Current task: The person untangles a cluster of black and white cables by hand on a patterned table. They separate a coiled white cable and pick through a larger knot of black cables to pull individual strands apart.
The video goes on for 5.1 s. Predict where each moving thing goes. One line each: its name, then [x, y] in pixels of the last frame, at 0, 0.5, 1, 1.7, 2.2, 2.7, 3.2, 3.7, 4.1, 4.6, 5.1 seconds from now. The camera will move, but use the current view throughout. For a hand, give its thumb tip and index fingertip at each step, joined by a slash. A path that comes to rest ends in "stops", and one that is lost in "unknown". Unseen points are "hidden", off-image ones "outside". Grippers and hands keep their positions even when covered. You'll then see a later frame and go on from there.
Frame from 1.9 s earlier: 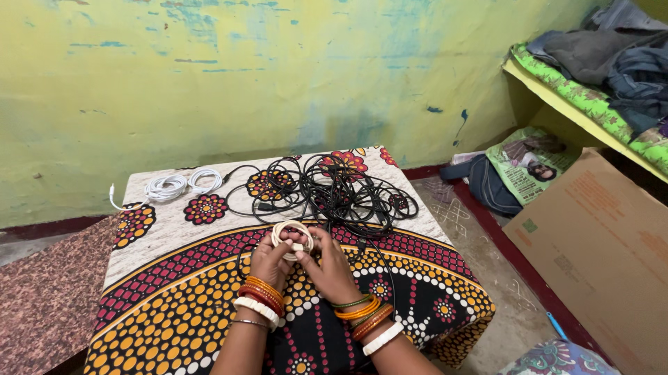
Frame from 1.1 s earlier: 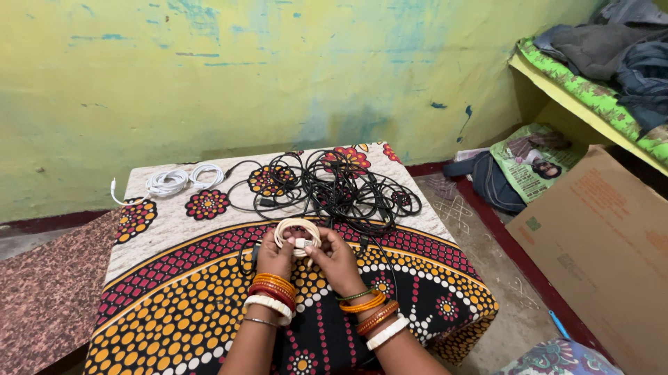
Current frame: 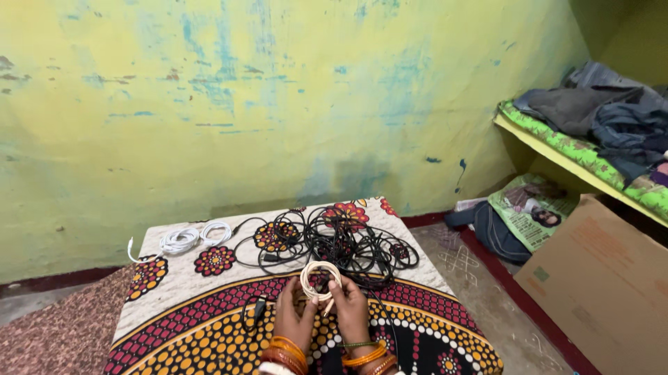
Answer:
coiled cream-white cable: [320, 281] [319, 283] [315, 269] [221, 222] [209, 228] stops
left hand: [314, 296]/[294, 275] [225, 277]/[208, 259] [230, 276]/[200, 256] [230, 272]/[204, 253] [230, 268]/[207, 251] [220, 262]/[201, 246] [240, 283]/[227, 265] [320, 301]/[310, 277] [311, 310]/[315, 285] [304, 306]/[315, 288] [304, 303]/[314, 287]
right hand: [332, 282]/[329, 278] [333, 281]/[327, 279] [334, 268]/[328, 264] [236, 224]/[235, 224] [234, 242]/[238, 228] [288, 298]/[289, 268] [285, 302]/[289, 276] [328, 285]/[323, 274] [325, 284]/[323, 272] [333, 283]/[338, 271] [342, 269]/[345, 256]

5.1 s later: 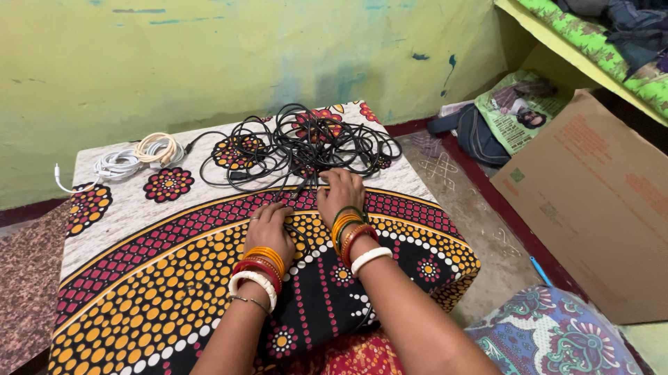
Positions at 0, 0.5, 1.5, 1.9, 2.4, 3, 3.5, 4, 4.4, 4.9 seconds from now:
tangle of black cables: [306, 149] [307, 150] [302, 150] [305, 156] [303, 158] [295, 164] [296, 158] [288, 157] [285, 163] [287, 165]
left hand: [279, 228]/[289, 210] [273, 227]/[283, 207] [286, 218]/[292, 208] [266, 216]/[266, 206] [267, 220]/[266, 206] [263, 215]/[262, 208] [276, 211]/[263, 204] [269, 212]/[250, 205] [222, 217]/[215, 208] [237, 218]/[230, 212]
right hand: [321, 190]/[324, 175] [324, 197]/[340, 187] [333, 210]/[336, 193] [310, 198]/[309, 188] [318, 181]/[316, 174] [319, 151]/[313, 142] [329, 175]/[332, 157] [289, 126]/[286, 114] [256, 230]/[239, 224] [262, 234]/[241, 226]

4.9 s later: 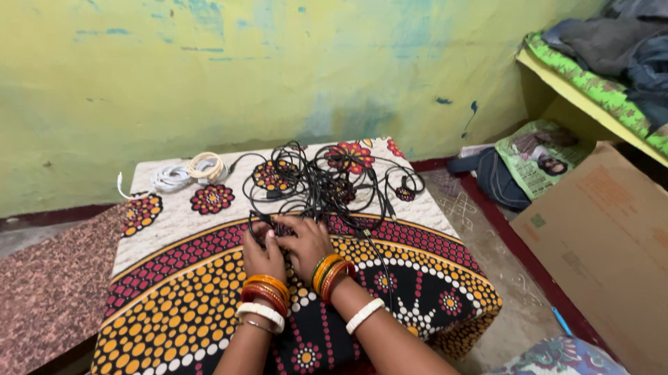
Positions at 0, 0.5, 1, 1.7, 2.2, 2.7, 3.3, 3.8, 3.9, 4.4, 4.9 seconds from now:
left hand: [269, 234]/[262, 229] [282, 242]/[258, 214] [277, 228]/[278, 227] [242, 224]/[254, 223] [200, 214]/[212, 215] [243, 238]/[226, 219] [223, 243]/[210, 225] [257, 234]/[244, 217] [258, 231]/[250, 217] [197, 222]/[199, 218] [201, 225]/[196, 219]
right hand: [292, 251]/[274, 241] [291, 237]/[291, 220] [301, 234]/[296, 216] [311, 231]/[331, 204] [313, 227]/[327, 209] [349, 221]/[357, 211] [293, 245]/[283, 221] [296, 245]/[294, 243] [302, 239]/[298, 238] [370, 212]/[356, 216] [363, 211]/[365, 210]

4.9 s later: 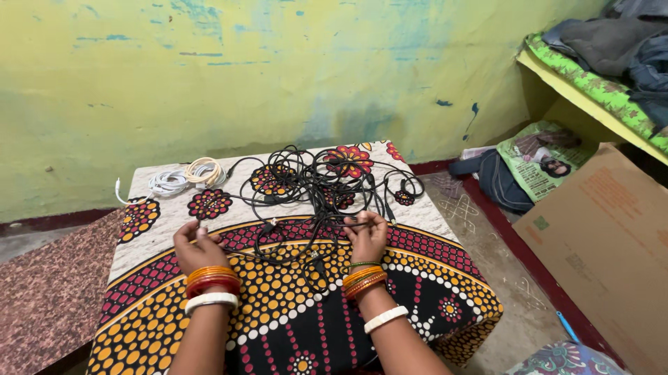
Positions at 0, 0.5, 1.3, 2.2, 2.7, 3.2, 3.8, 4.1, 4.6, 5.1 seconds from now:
left hand: [199, 229]/[195, 223] [246, 241]/[251, 232] [264, 232]/[261, 231] [269, 234]/[275, 226] [267, 229]/[272, 222] [296, 244]/[289, 242] [245, 230]/[244, 229] [161, 226]/[174, 233] [239, 233]/[229, 211] [275, 214]/[260, 187]
right hand: [363, 214]/[366, 213] [336, 225]/[353, 207] [314, 233]/[317, 217] [288, 252]/[293, 246] [302, 238]/[307, 231] [331, 220]/[331, 220] [370, 184]/[372, 186] [413, 189]/[413, 193] [358, 194]/[358, 194] [356, 180]/[356, 178]

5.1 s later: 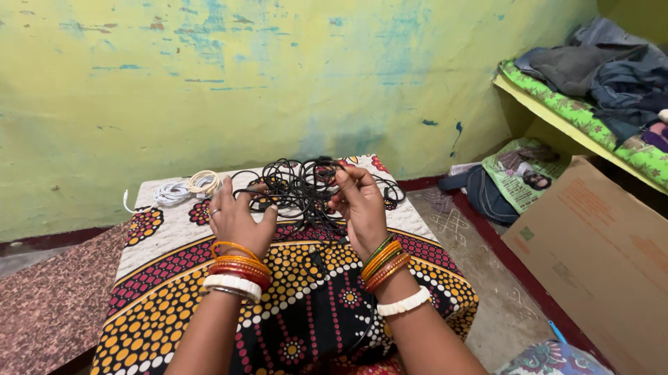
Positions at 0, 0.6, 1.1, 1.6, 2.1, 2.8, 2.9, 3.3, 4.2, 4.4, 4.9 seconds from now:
left hand: [274, 209]/[261, 186] [242, 206]/[246, 206] [291, 228]/[288, 218] [291, 235]/[276, 209] [240, 226]/[235, 220] [299, 219]/[300, 207] [294, 216]/[293, 203] [300, 227]/[301, 211] [300, 218]/[303, 222] [284, 210]/[284, 213] [304, 223]/[306, 222]
right hand: [343, 175]/[343, 175] [336, 206]/[338, 203] [325, 228]/[328, 225] [332, 228]/[336, 223] [334, 225]/[339, 222] [328, 228]/[329, 224] [326, 230]/[327, 226] [326, 239]/[328, 233] [317, 237]/[317, 232] [315, 239]/[318, 227] [306, 247]/[307, 227]

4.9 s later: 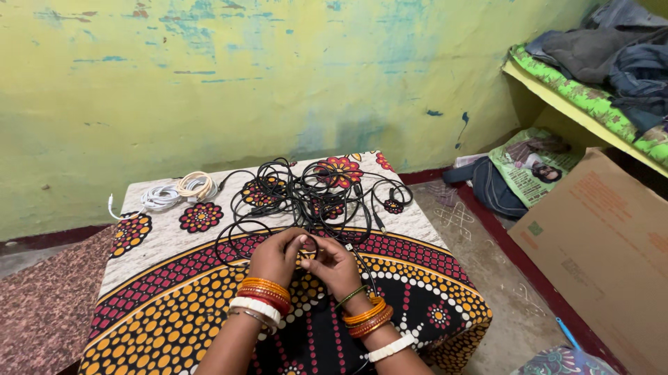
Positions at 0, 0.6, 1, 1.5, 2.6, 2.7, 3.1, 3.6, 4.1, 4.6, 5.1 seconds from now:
left hand: [301, 237]/[304, 234] [305, 247]/[299, 235] [305, 260]/[294, 247] [236, 228]/[243, 228] [324, 276]/[310, 257] [311, 278]/[305, 259] [274, 272]/[272, 250] [303, 280]/[290, 261] [286, 219]/[280, 202] [292, 227]/[294, 238] [315, 246]/[312, 239]
right hand: [303, 263]/[305, 239] [329, 237]/[323, 230] [343, 233]/[334, 229] [360, 227]/[352, 228] [320, 249]/[316, 244] [328, 243]/[324, 237] [367, 229]/[366, 224] [354, 231]/[352, 224] [327, 244]/[322, 237] [331, 238]/[327, 232] [340, 235]/[337, 236]

